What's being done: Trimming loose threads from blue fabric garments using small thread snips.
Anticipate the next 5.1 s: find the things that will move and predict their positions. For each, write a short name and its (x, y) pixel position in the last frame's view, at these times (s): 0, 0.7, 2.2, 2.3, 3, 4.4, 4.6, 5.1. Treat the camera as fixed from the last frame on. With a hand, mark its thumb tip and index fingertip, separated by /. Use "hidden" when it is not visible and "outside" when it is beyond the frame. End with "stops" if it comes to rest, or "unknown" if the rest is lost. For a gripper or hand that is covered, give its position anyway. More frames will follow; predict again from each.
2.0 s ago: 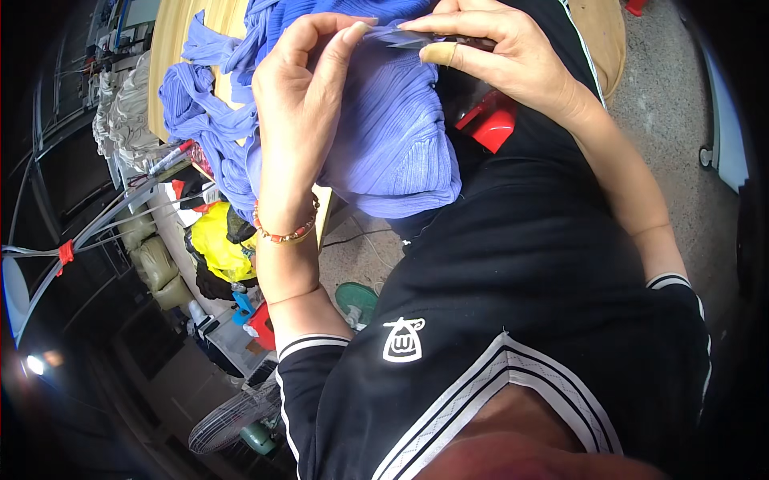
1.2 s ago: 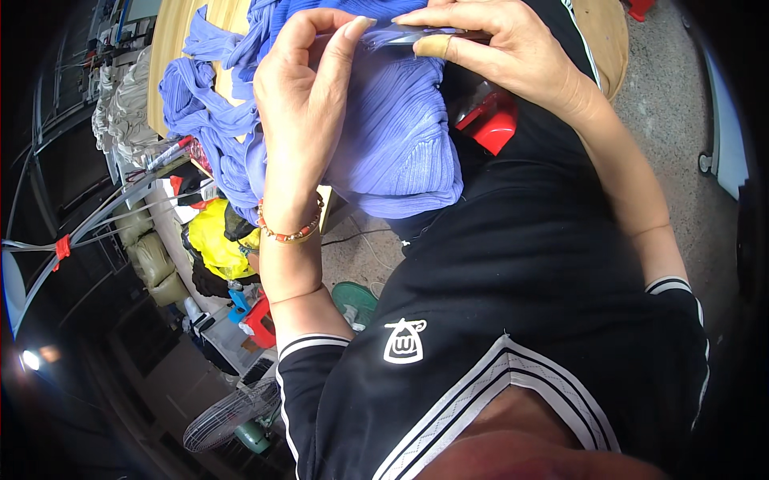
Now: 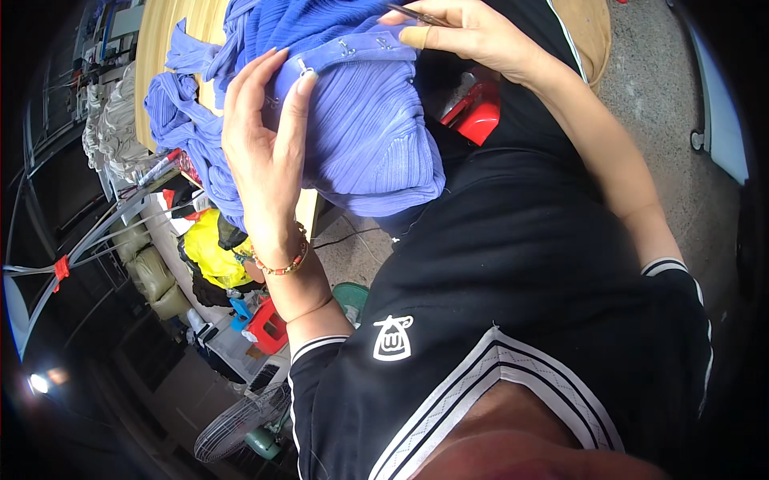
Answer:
blue ribbed garment with hook fasteners: (358, 106) (347, 105) (385, 110) (388, 109) (375, 109) (348, 108) (341, 111) (345, 124)
small black thread snips: (423, 17) hidden (470, 33) (473, 33) (425, 25) (431, 38) (429, 36) (446, 105)
left hand: (307, 79)/(282, 54) (263, 115)/(247, 93) (381, 43)/(370, 33) (385, 39)/(376, 29) (363, 18)/(359, 12) (277, 116)/(259, 95) (270, 129)/(249, 106) (274, 157)/(264, 150)
right hand: (401, 37)/(388, 21) (405, 21)/(410, 25) outside/(406, 15) outside/(408, 14) (429, 43)/(420, 4) (417, 59)/(398, 34) (423, 52)/(411, 38) (452, 79)/(426, 75)

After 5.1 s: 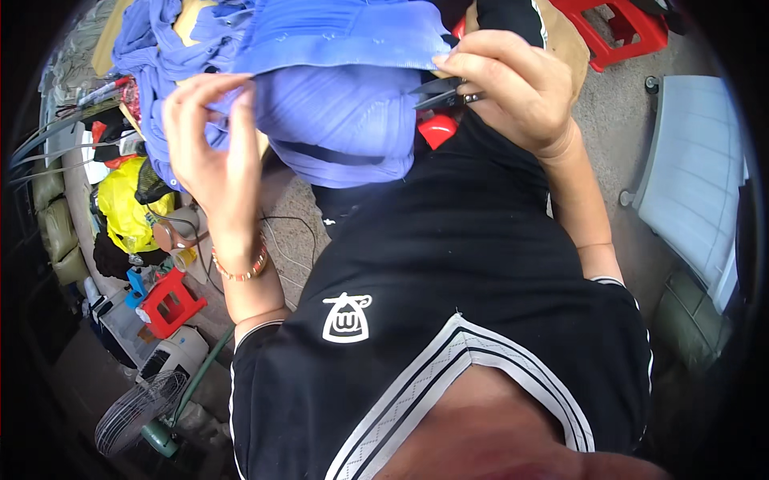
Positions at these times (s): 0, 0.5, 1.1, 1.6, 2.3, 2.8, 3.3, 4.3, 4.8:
blue ribbed garment with hook fasteners: (342, 78) (345, 59) (336, 63) (326, 68) (324, 89) (315, 95) (323, 93) (300, 91) (303, 90)
small black thread snips: (447, 92) (451, 130) (463, 66) (425, 67) (450, 47) (414, 72) (411, 66) (358, 87) (363, 86)
left hand: (249, 90)/(245, 78) (350, 68)/(377, 71) (350, 81)/(374, 77) (363, 82)/(387, 85) (423, 112)/(444, 101) (330, 138)/(349, 115) (287, 118)/(295, 112) (300, 111)/(307, 91) (302, 112)/(309, 91)
right hand: (457, 74)/(445, 59) (459, 108)/(447, 96) (449, 90)/(451, 38) (424, 85)/(420, 40) (446, 64)/(440, 24) (413, 94)/(393, 52) (396, 94)/(381, 41) (364, 109)/(339, 68) (367, 105)/(344, 67)

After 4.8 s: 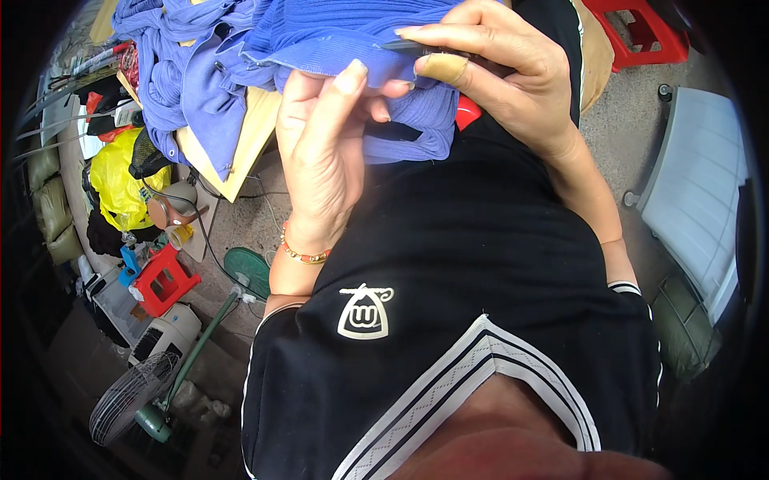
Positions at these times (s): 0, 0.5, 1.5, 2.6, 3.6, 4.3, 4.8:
blue ribbed garment with hook fasteners: (346, 46) (384, 49) (365, 56) (328, 67) (325, 46) (317, 37) (376, 52)
small black thread snips: (427, 49) (494, 62) (489, 46) (393, 57) (351, 53) (382, 43) (535, 68)
left hand: (346, 70)/(354, 48) (326, 61)/(342, 24) (358, 80)/(377, 56) (254, 82)/(271, 79) (261, 75)/(284, 58) (301, 81)/(297, 43) (303, 68)/(277, 33)
right hand: (426, 71)/(408, 24) (470, 87)/(477, 26) (472, 67)/(464, 21) (399, 82)/(369, 42) (361, 71)/(329, 45) (359, 84)/(319, 22) (485, 90)/(488, 61)

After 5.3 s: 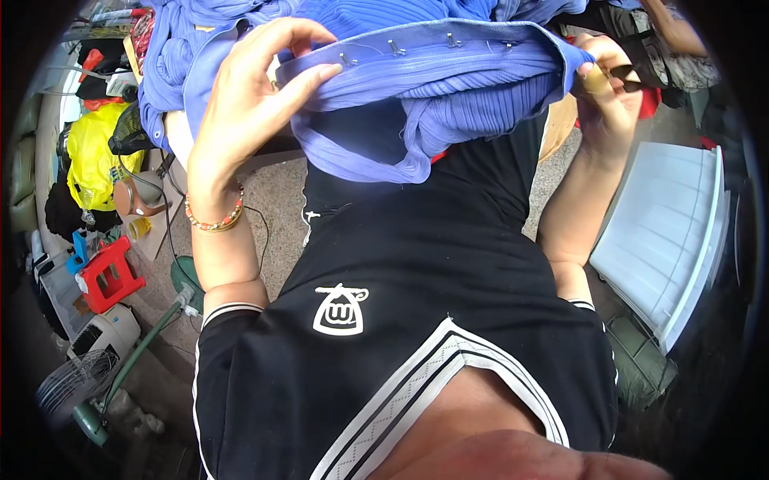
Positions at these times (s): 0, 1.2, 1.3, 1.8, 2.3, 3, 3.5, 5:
blue ribbed garment with hook fasteners: (427, 74) (409, 61) (403, 63) (425, 60) (418, 66) (404, 58) (391, 54) (372, 38)
small black thread snips: (615, 74) (505, 35) (506, 39) (537, 50) (557, 64) (551, 58) (556, 86) (420, 38)
left hand: (328, 69)/(318, 44) (338, 1)/outside (404, 17)/(389, 1) (389, 26)/outside (349, 64)/(373, 34) (239, 43)/(244, 19) (337, 64)/(359, 62) (383, 86)/(384, 61)
right hand: (584, 69)/(580, 62) (501, 46)/(480, 41) (501, 45)/(473, 35) (512, 38)/(526, 60) (521, 66)/(518, 64) (517, 68)/(514, 66) (518, 92)/(511, 84) (431, 64)/(414, 19)

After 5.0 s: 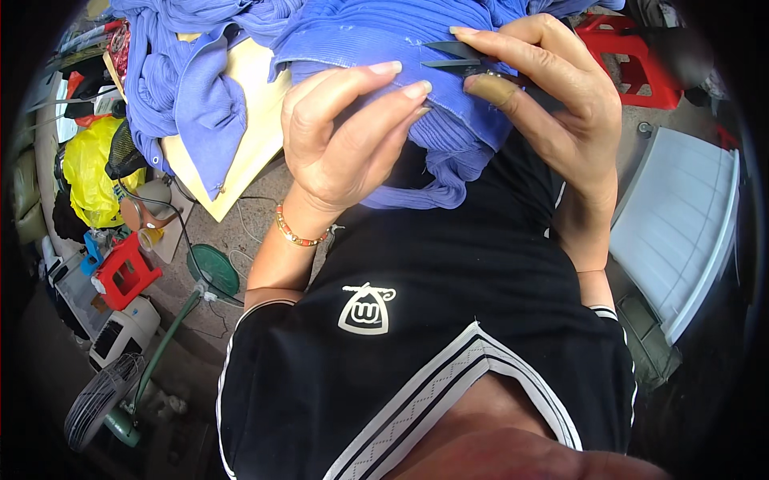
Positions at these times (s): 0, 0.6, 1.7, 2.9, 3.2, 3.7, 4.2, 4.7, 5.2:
blue ribbed garment with hook fasteners: (402, 50) (398, 48) (419, 58) (397, 75) (363, 88) (395, 76) (341, 101) (353, 98) (334, 110)
small black thread snips: (466, 59) (450, 52) (584, 124) (405, 15) (417, 13) (411, 17) (406, 9) (382, 24) (379, 23)
left hand: (415, 107)/(421, 90) (411, 106)/(420, 89) (418, 122)/(444, 112) (298, 21)/outside (250, 58)/(239, 1) (308, 11)/outside (243, 83)/(212, 4) (263, 57)/outside (233, 82)/(184, 18)
right hand: (477, 91)/(461, 35) (463, 80)/(450, 23) (554, 134)/(567, 120) (427, 50)/outside (457, 41)/outside (446, 45)/outside (438, 41)/outside (416, 60)/outside (413, 47)/outside

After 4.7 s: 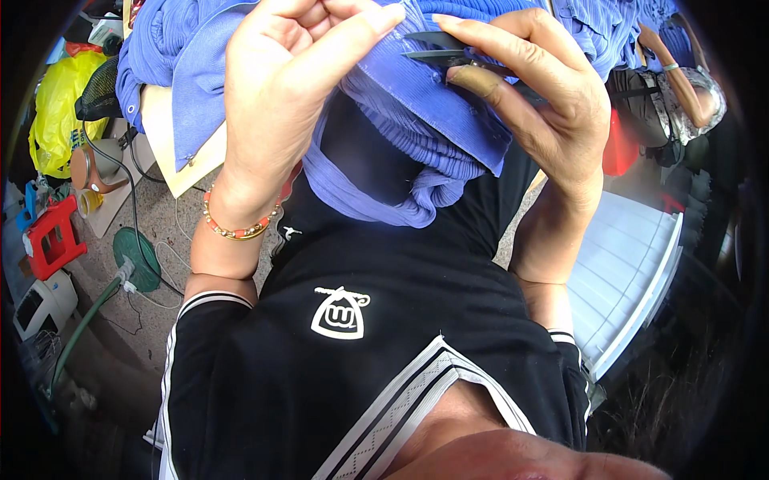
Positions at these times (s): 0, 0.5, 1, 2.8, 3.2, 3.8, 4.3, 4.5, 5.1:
blue ribbed garment with hook fasteners: (418, 96) (428, 97) (416, 90) (560, 132) (579, 166) (536, 47) (433, 27) (471, 36) (686, 315)
small black thread snips: (447, 50) (444, 48) (506, 59) hidden hidden (615, 192) (486, 92) (540, 98) hidden
left hand: (365, 27)/outside (346, 31)/outside (348, 15)/outside (510, 68)/(542, 38) (527, 83)/(534, 81) unknown
right hand: (456, 88)/(444, 17) (457, 77)/(446, 17) (495, 86)/(506, 37) (673, 234)/(667, 236) (672, 262)/(675, 256) (609, 185)/(601, 155) (473, 93)/(479, 75) (522, 92)/(516, 96) (674, 439)/(696, 406)

